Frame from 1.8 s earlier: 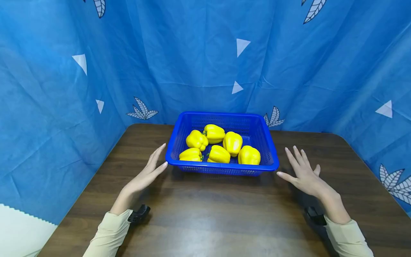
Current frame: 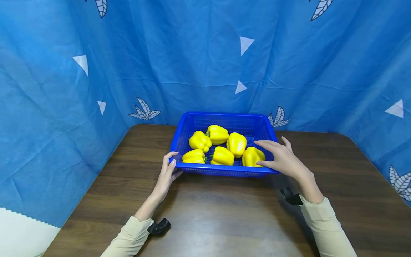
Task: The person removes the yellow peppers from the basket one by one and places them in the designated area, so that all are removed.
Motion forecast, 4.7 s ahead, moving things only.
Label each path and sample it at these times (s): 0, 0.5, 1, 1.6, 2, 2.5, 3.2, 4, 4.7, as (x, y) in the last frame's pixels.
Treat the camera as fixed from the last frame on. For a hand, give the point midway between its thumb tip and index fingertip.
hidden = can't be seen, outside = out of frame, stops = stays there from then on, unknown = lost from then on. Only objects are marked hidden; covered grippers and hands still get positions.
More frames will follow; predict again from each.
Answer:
yellow bell pepper: (254, 158) (254, 158) (254, 158) (252, 157) (252, 155) (251, 154) (253, 148) (256, 143) (266, 134)
right hand: (258, 154) (251, 157) (248, 161) (248, 161) (250, 161) (250, 159) (253, 152) (259, 147) (270, 139)

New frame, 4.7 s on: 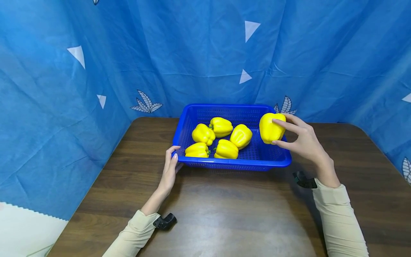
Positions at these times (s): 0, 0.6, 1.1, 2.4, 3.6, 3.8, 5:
yellow bell pepper: (272, 128) (288, 123) (301, 122) (297, 137) stops
right hand: (276, 133) (293, 129) (308, 125) (304, 136) (302, 136) (302, 136) (305, 136)

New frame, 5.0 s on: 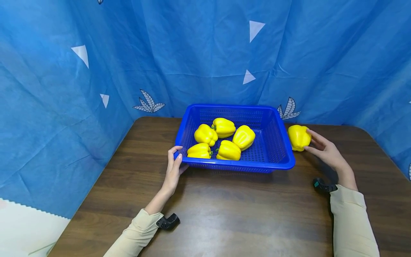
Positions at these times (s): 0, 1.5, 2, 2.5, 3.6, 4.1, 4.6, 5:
right hand: (309, 138) (309, 125) (295, 122) (275, 122) (259, 118) (250, 117) (246, 126) (241, 131)

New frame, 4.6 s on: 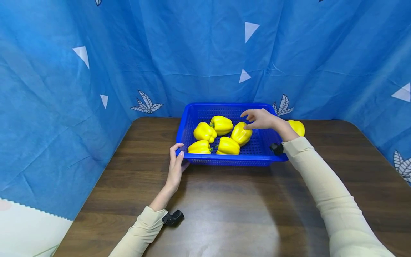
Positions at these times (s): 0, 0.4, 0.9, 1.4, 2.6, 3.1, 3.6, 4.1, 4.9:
yellow bell pepper: (241, 133) (241, 133) (241, 134) (242, 134) (246, 127) (250, 123) (257, 117) (265, 114) (277, 110)
right hand: (244, 123) (239, 128) (235, 134) (237, 134) (244, 126) (248, 121) (256, 115) (265, 111) (281, 106)

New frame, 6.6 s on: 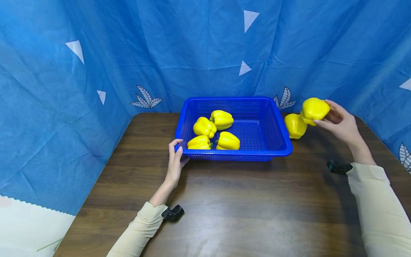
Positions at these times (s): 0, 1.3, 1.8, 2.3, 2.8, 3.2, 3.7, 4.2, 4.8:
yellow bell pepper: (315, 111) (324, 126) (319, 130) stops
right hand: (325, 111) (332, 124) (327, 129) (327, 129) (326, 129) (325, 128) (324, 129) (325, 129) (330, 125)

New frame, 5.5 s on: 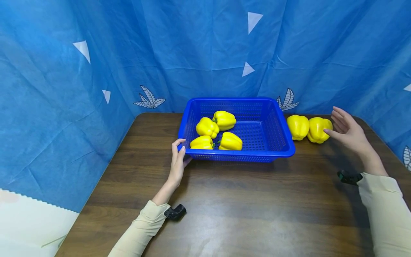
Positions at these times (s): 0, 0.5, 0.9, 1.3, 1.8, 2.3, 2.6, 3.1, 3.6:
right hand: (334, 119) (324, 115) (314, 113) (302, 115) (287, 119) (273, 122) (266, 123) (254, 128) (244, 135)

